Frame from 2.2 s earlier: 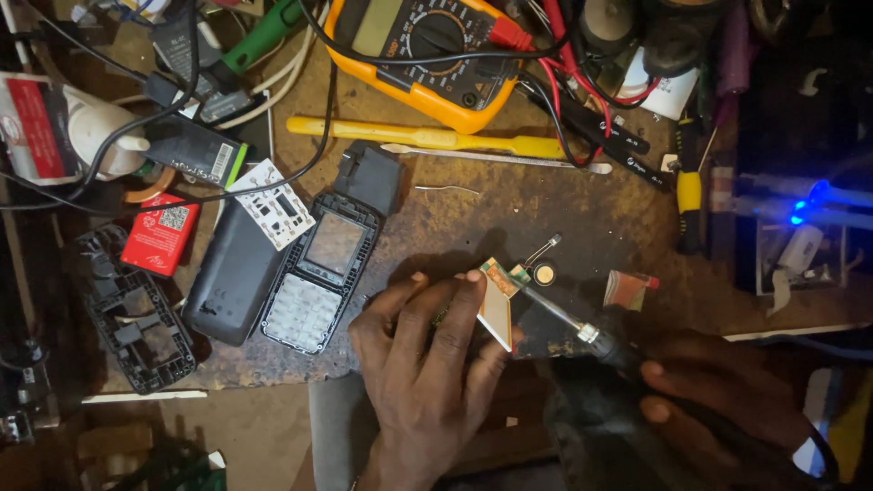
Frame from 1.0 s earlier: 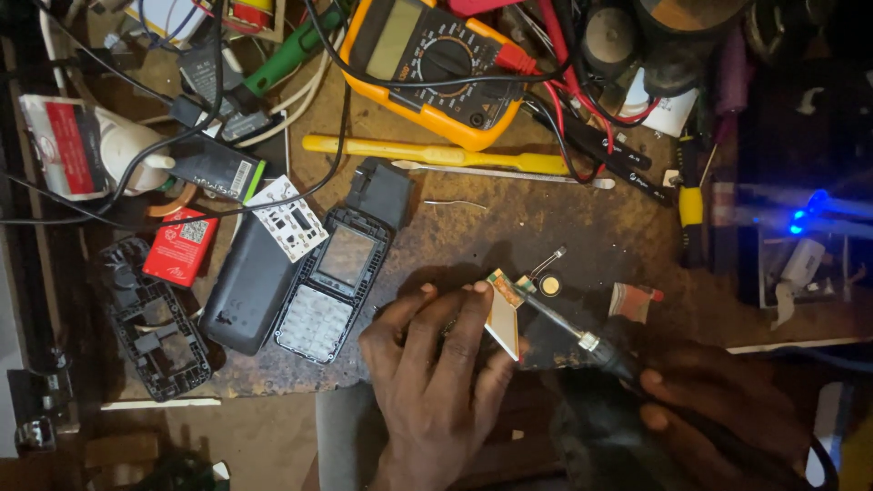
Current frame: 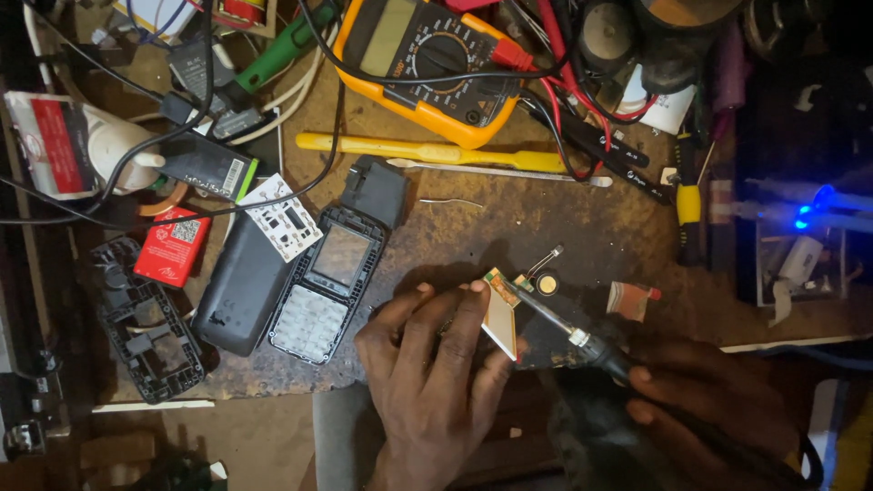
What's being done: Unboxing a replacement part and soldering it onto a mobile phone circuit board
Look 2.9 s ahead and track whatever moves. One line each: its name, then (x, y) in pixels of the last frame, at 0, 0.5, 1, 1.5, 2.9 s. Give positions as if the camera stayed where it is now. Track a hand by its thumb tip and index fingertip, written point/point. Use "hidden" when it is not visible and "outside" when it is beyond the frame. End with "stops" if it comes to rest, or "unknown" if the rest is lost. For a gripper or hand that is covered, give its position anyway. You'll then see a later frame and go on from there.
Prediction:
right hand: (630, 407)/(639, 371) (627, 405)/(635, 369) (638, 410)/(638, 371) (645, 415)/(651, 373) (647, 416)/(648, 380)

